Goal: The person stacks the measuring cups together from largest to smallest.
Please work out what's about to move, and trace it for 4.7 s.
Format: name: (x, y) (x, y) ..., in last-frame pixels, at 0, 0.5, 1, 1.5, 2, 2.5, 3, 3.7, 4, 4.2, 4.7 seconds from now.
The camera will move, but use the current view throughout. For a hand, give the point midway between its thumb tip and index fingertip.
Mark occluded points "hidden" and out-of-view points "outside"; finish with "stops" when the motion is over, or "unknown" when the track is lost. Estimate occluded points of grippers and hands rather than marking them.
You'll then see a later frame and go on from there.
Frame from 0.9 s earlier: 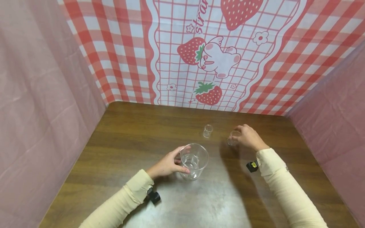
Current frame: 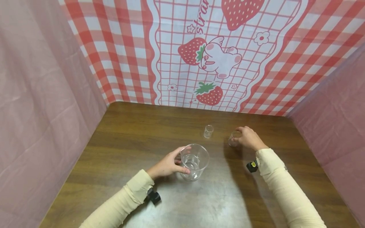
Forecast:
medium clear glass measuring cup: (234, 139) (235, 139) (234, 140) (234, 139) (232, 137) (229, 136) (227, 135) (224, 135) (223, 134) (222, 134) (220, 133)
right hand: (237, 135) (236, 135) (237, 135) (236, 135) (234, 133) (231, 132) (229, 132) (226, 131) (225, 131) (224, 131) (221, 130)

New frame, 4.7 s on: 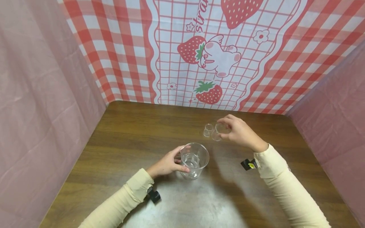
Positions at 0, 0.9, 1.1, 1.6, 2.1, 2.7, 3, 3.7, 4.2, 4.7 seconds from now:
medium clear glass measuring cup: (220, 132) (213, 135) (211, 136) (206, 140) (202, 144) (198, 149) (196, 152) (194, 158) (192, 163) (192, 164)
right hand: (221, 129) (214, 133) (212, 134) (207, 139) (204, 142) (199, 148) (196, 152) (195, 157) (195, 162) (194, 162)

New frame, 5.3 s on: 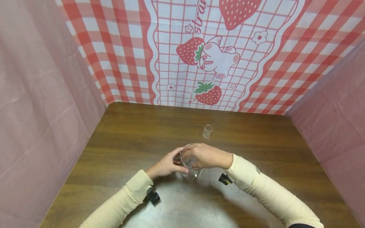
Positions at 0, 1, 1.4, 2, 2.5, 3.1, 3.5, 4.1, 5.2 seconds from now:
right hand: (191, 162) (189, 159) (189, 156) (192, 151) (193, 147) (196, 143) (198, 139) (200, 135) (201, 130)

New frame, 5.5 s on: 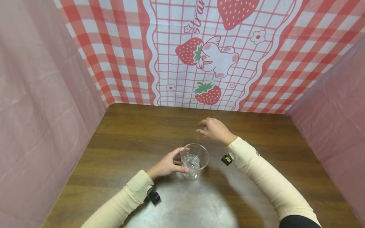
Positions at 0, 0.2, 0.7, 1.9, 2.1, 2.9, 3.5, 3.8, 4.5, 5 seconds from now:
right hand: (201, 128) (201, 128) (204, 127) (207, 128) stops

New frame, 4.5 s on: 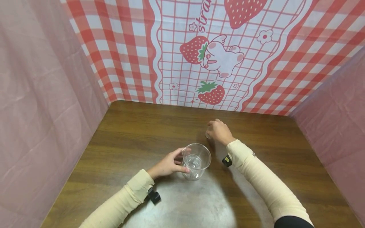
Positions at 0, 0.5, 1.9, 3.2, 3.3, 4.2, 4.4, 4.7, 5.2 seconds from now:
smallest clear glass measuring cup: (209, 132) (209, 131) (207, 130) (206, 130) (205, 130) (202, 132) (201, 133) (200, 137) (198, 147)
right hand: (211, 128) (211, 127) (208, 126) (206, 127) (206, 126) (202, 130) (201, 131) (199, 134) (197, 145)

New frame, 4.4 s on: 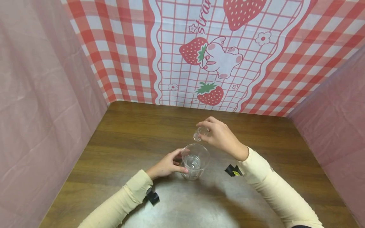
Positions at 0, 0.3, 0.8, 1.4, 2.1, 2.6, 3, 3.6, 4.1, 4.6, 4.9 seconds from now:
smallest clear glass measuring cup: (200, 134) (199, 137) (197, 147) (193, 158) (192, 163) (191, 164) (191, 164) (193, 167) stops
right hand: (200, 131) (198, 135) (196, 145) (193, 157) (191, 162) (189, 163) (189, 163) (193, 155) (200, 149) (203, 147) (205, 147)

